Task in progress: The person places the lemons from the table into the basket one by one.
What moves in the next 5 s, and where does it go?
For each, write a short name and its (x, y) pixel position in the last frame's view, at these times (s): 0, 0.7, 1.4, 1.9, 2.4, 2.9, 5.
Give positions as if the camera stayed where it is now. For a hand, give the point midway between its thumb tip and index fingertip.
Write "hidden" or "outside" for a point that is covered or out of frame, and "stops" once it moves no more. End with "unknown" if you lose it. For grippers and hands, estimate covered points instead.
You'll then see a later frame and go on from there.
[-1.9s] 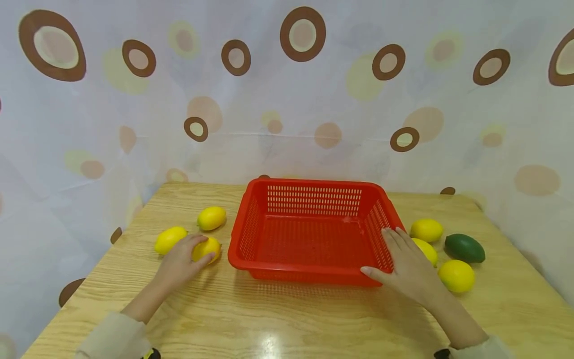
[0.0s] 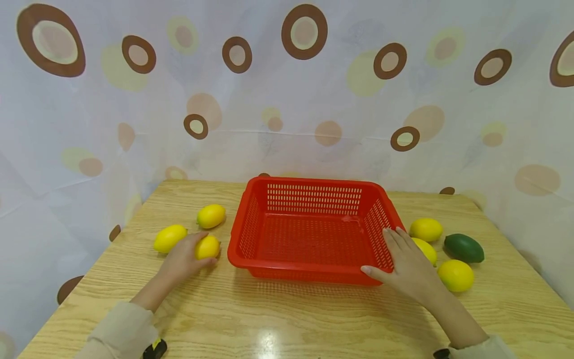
yellow lemon: (206, 249) (205, 249) (206, 244) (205, 237) (205, 231) (208, 225) (231, 208)

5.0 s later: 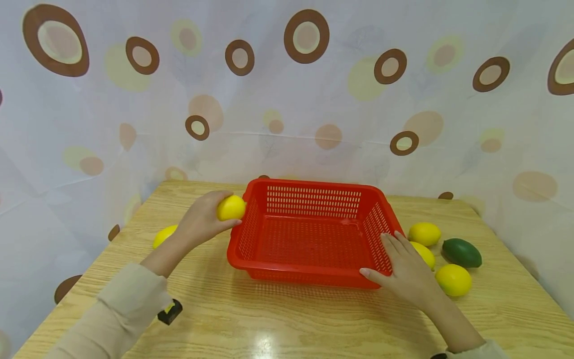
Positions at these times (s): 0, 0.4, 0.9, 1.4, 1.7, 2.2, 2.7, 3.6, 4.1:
yellow lemon: (231, 208) (236, 207) (251, 208) (261, 211) (264, 212) (271, 219) (274, 226) (279, 236) (281, 241)
left hand: (245, 207) (253, 205) (266, 206) (276, 209) (279, 210) (284, 217) (288, 224) (292, 234) (293, 239)

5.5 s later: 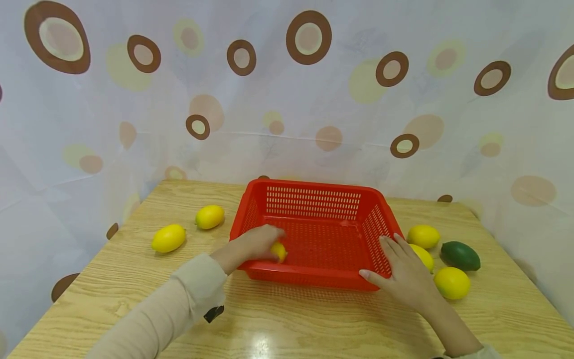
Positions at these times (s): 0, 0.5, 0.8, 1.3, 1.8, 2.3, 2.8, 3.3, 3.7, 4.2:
left hand: (290, 246) (294, 237) (293, 231) (288, 228) (280, 223) (270, 219) (261, 218) (254, 217) (246, 217) (240, 218)

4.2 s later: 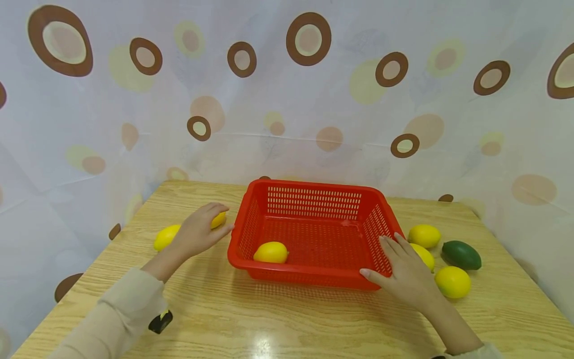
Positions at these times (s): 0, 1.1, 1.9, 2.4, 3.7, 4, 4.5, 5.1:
left hand: (240, 217) (220, 224) (206, 227) (201, 227) (192, 230) (193, 231) stops

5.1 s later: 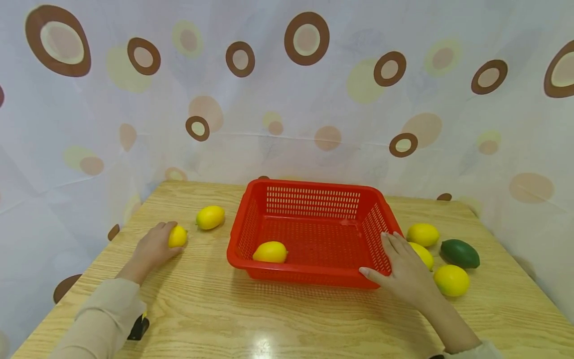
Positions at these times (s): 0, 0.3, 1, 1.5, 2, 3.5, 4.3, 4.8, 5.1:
yellow lemon: (175, 237) (175, 237) (179, 235) (182, 233) (186, 229) (195, 209) (201, 207) (204, 206) (209, 203)
left hand: (191, 235) (191, 236) (195, 232) (198, 228) (201, 226) (210, 207) (215, 205) (219, 203) (223, 201)

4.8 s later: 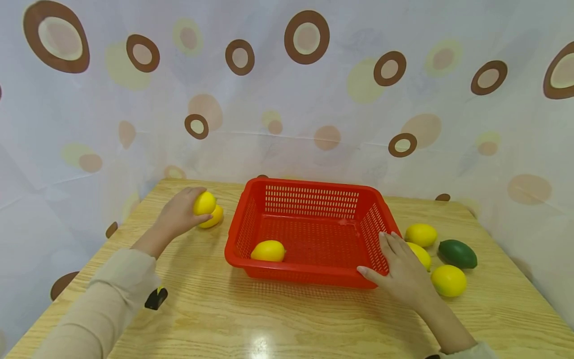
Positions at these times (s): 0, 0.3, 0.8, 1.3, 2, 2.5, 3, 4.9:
yellow lemon: (203, 204) (207, 201) (213, 197) (221, 196) (233, 194) (244, 193) (253, 196) (271, 218)
left hand: (218, 202) (221, 200) (227, 196) (235, 195) (247, 193) (258, 192) (266, 194) (284, 216)

